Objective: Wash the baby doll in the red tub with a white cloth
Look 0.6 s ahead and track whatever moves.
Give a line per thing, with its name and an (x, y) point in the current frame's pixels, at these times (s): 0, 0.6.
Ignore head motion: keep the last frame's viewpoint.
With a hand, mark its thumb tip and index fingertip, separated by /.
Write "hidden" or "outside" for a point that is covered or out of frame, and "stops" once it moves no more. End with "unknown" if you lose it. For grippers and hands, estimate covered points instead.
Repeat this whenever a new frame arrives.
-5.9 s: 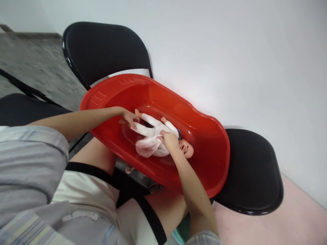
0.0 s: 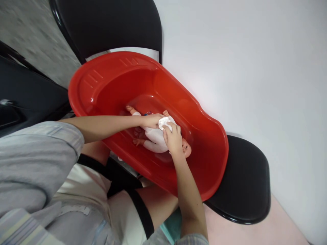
white cloth: (166, 123) (166, 146)
right hand: (164, 131)/(160, 127) (172, 125)/(171, 126)

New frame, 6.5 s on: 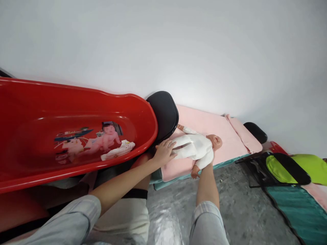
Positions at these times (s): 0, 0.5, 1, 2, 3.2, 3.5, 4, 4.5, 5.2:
left hand: (176, 153)/(177, 143) (88, 154)/(94, 151) (86, 154)/(89, 155) unknown

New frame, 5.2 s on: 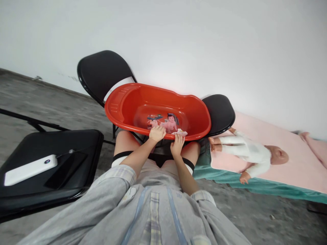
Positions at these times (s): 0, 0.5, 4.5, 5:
baby doll in white outfit: (252, 152) (252, 152) (162, 119) (161, 118)
white cloth: (180, 133) (180, 133) hidden (187, 121)
left hand: (164, 130)/(163, 132) (163, 126)/(163, 126) (160, 115)/(158, 108) (178, 123)/(178, 115)
right hand: (174, 144)/(174, 134) (202, 146)/(199, 141) unknown

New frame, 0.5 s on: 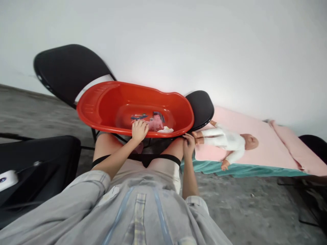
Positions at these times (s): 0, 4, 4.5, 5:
baby doll in white outfit: (230, 141) (147, 117) stops
white cloth: (166, 130) hidden (173, 118) (169, 116)
left hand: (147, 125)/(148, 125) (145, 113)/(142, 106) (164, 120)/(164, 112) (162, 123)/(162, 116)

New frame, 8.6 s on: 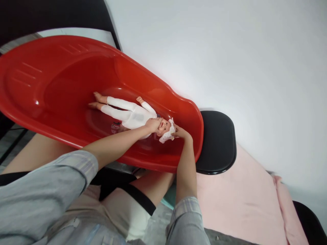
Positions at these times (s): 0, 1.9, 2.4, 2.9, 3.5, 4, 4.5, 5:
white cloth: (169, 132) hidden hidden (149, 124) (151, 124) (155, 121) (154, 125) (148, 134)

